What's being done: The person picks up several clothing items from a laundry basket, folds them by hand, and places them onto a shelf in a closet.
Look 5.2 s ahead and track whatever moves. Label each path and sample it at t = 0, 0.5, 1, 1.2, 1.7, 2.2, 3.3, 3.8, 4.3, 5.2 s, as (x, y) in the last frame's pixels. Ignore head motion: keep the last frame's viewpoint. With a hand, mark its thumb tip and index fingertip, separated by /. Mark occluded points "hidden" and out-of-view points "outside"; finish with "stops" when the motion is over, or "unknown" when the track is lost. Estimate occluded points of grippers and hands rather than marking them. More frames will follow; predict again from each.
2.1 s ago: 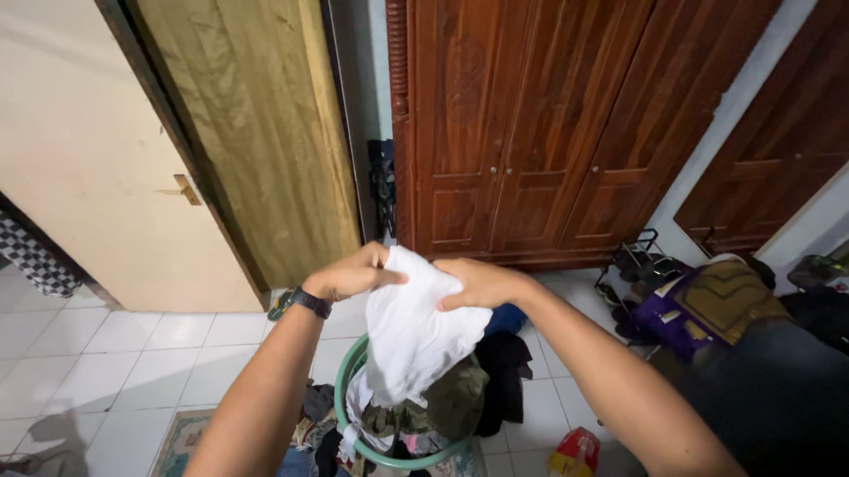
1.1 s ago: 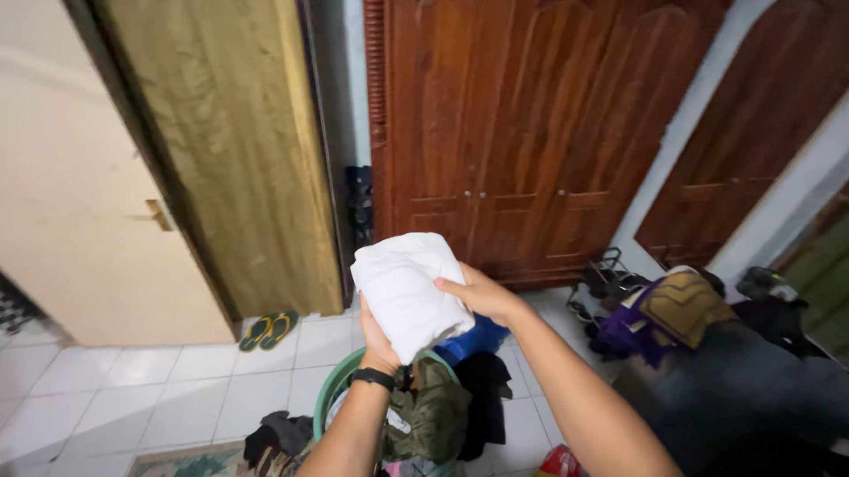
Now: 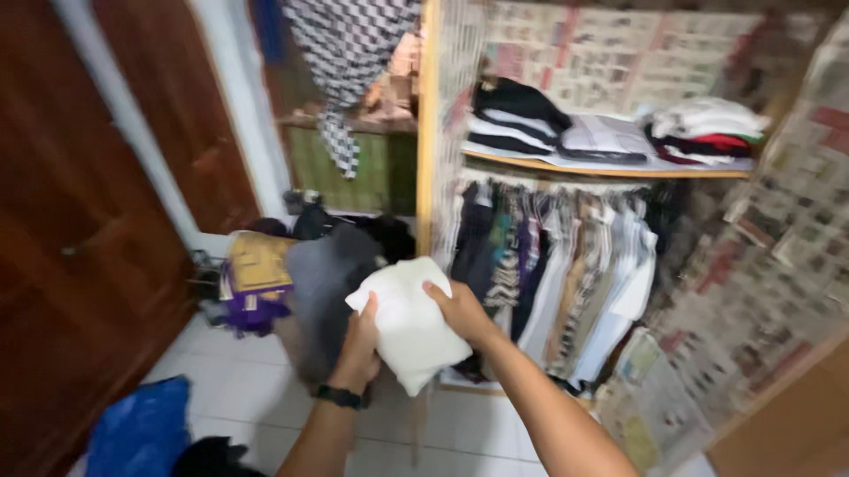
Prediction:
white garment: (411, 321) (594, 246) (674, 180) (676, 157) (713, 108) (749, 23) (738, 71) (742, 71) (741, 75) (721, 80)
left hand: (371, 294)/(390, 291) (541, 219)/(563, 224) (658, 169)/(665, 164) (660, 151)/(665, 148) (696, 104)/(698, 101) (731, 24)/(722, 21) (737, 60)/(727, 63) (748, 76)/(738, 53) (727, 74)/(735, 49) (706, 74)/(696, 73)
right hand: (426, 286)/(419, 293) (617, 222)/(608, 226) (704, 166)/(697, 181) (709, 140)/(700, 148) (743, 95)/(737, 107) (773, 10)/(784, 1) (731, 54)/(722, 63) (727, 56)/(718, 62) (725, 68)/(715, 72) (714, 80)/(710, 77)

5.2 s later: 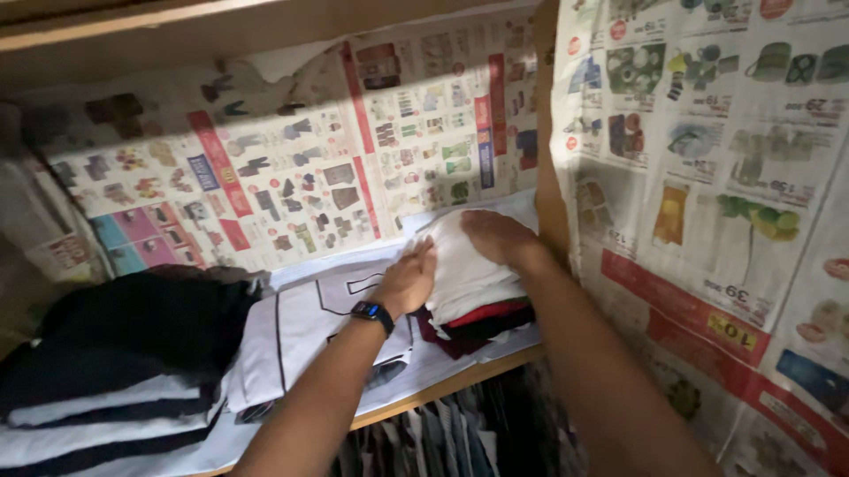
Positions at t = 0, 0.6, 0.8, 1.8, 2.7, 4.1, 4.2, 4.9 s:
white garment: (462, 254) (434, 265) (463, 250) hidden hidden hidden hidden hidden
left hand: (433, 251)/(429, 239) (258, 319)/(241, 288) (160, 377)/(141, 342) unknown
right hand: (470, 227)/(469, 217) (420, 227)/(427, 214) (288, 285)/(305, 253) outside unknown

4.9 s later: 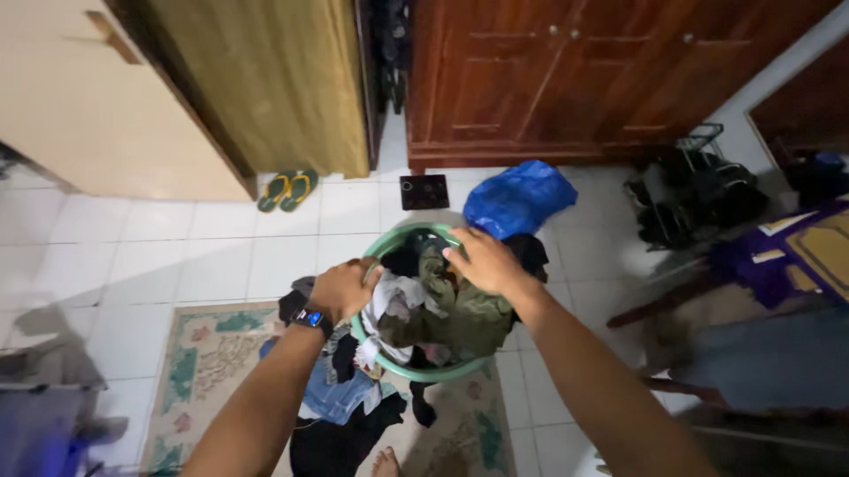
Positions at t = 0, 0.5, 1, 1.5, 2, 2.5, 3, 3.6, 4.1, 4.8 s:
pale green shorts: hidden hidden hidden (393, 337) (400, 307) (412, 318) (417, 267) (422, 277) stops
left hand: (379, 270)/(376, 262) (385, 317)/(383, 308) (381, 313)/(381, 301) (387, 324)/(393, 307) (392, 322)/(386, 289) (385, 280)/(403, 278) (411, 288)/(418, 270) (410, 247)/(408, 237) (417, 253)/(422, 246) (439, 276)/(431, 272)
right hand: (445, 251)/(449, 231) (422, 278)/(425, 264) (412, 341)/(413, 335) (395, 337)/(405, 315) (404, 290)/(412, 273) (413, 311)/(401, 296) (425, 266)/(424, 253) (424, 254)/(435, 234) (433, 252)/(431, 240) (434, 238)/(434, 231)

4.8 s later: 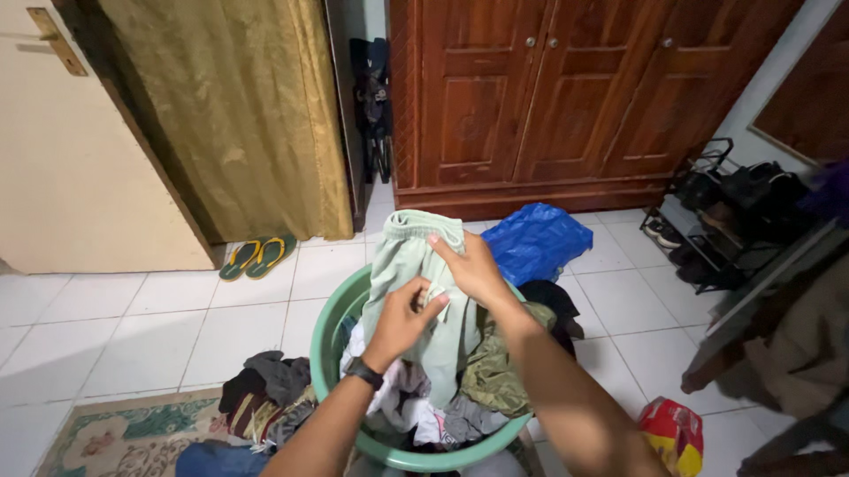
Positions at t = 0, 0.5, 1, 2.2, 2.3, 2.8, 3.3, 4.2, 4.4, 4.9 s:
pale green shorts: (422, 302) (423, 309) (425, 309) (370, 254) (374, 240) (545, 115) (734, 48) hidden hidden hidden
left hand: (447, 299)/(434, 296) (452, 316)/(443, 316) (413, 301)/(408, 297) (377, 283)/(414, 276) (382, 266)/(422, 261) (412, 110)/(520, 57) outside outside unknown
right hand: (433, 238)/(432, 233) (439, 240)/(438, 236) (430, 244)/(433, 237) (378, 176)/(364, 190) (392, 139)/(367, 156) outside outside/(707, 89) unknown

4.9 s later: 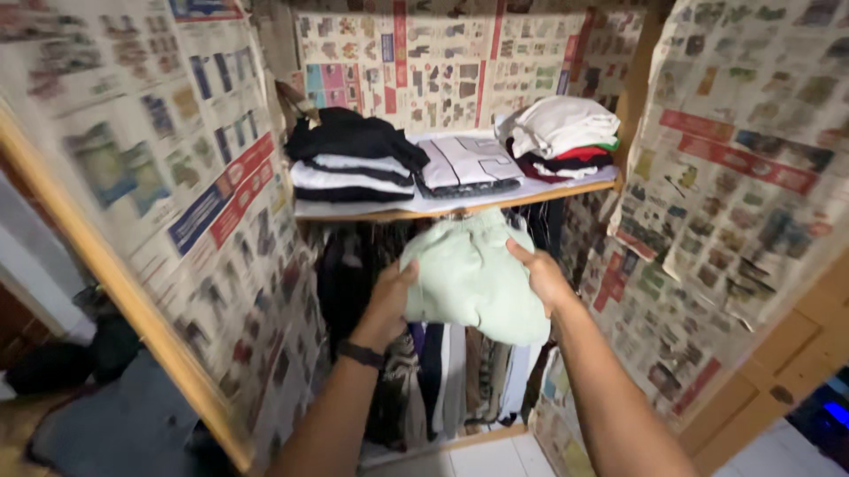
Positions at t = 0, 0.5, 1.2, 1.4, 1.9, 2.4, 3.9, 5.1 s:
pale green shorts: (475, 278) (423, 141) (329, 123) (334, 127) (331, 135) (343, 139) (339, 127) (329, 138)
left hand: (414, 262)/(427, 255) (382, 81)/(391, 82) (311, 77)/(300, 83) (317, 71)/(312, 66) (332, 88)/(326, 81) (333, 105)/(321, 99) (345, 82)/(338, 72) (349, 92)/(343, 93)
right hand: (512, 241)/(496, 247) (463, 82)/(466, 104) (385, 81)/(376, 89) (386, 68)/(379, 73) (344, 83)/(339, 85) (343, 93)/(340, 92) (346, 88)/(347, 76) (352, 110)/(341, 110)

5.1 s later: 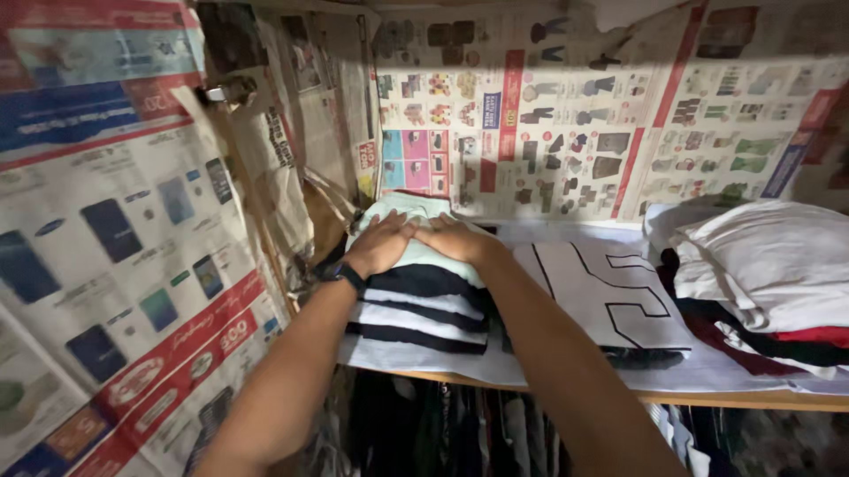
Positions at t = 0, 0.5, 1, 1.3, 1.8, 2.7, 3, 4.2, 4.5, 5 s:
left hand: (411, 227)/(410, 218) (388, 276)/(373, 247) (356, 345)/(326, 287) (348, 370)/(314, 310) (409, 415)/(419, 358) outside/(355, 470) outside unknown
right hand: (421, 239)/(411, 231) (407, 236)/(424, 236) (378, 308)/(405, 255) (406, 350)/(431, 298) (448, 399)/(460, 398) outside/(455, 472) outside unknown

